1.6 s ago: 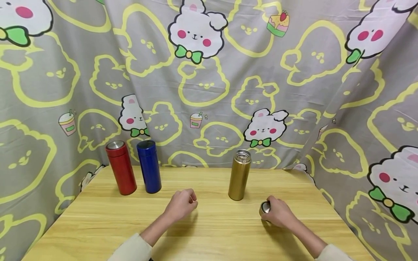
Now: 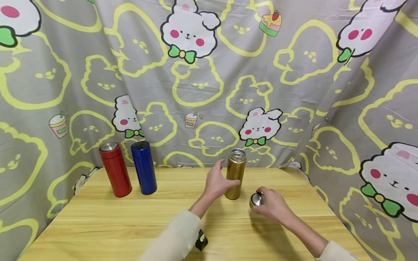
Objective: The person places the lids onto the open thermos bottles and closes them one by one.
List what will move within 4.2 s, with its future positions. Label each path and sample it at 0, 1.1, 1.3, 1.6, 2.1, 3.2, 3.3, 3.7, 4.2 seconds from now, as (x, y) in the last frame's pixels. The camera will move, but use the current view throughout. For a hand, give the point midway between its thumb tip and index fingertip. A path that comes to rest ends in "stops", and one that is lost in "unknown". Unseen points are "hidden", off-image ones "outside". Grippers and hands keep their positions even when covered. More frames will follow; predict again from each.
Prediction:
gold thermos bottle: (235, 174) (232, 177) (229, 179) (221, 185) (209, 192) stops
gold thermos lid with silver top: (257, 201) (255, 204) (254, 204) (253, 203) (252, 203) (244, 195) (243, 192) (239, 178) (231, 164)
left hand: (232, 171) (235, 174) (233, 177) (225, 184) (213, 192) (210, 197) stops
right hand: (256, 203) (254, 205) (254, 205) (252, 204) (251, 205) (243, 196) (244, 194) (239, 179) (230, 166)

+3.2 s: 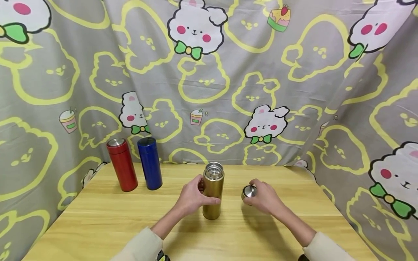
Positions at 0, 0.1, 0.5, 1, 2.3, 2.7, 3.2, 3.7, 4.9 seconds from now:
gold thermos lid with silver top: (249, 193) (248, 190) (245, 176) (237, 162) (213, 161) (213, 166) stops
right hand: (248, 193) (249, 192) (245, 177) (236, 164) (210, 163) (210, 168) stops

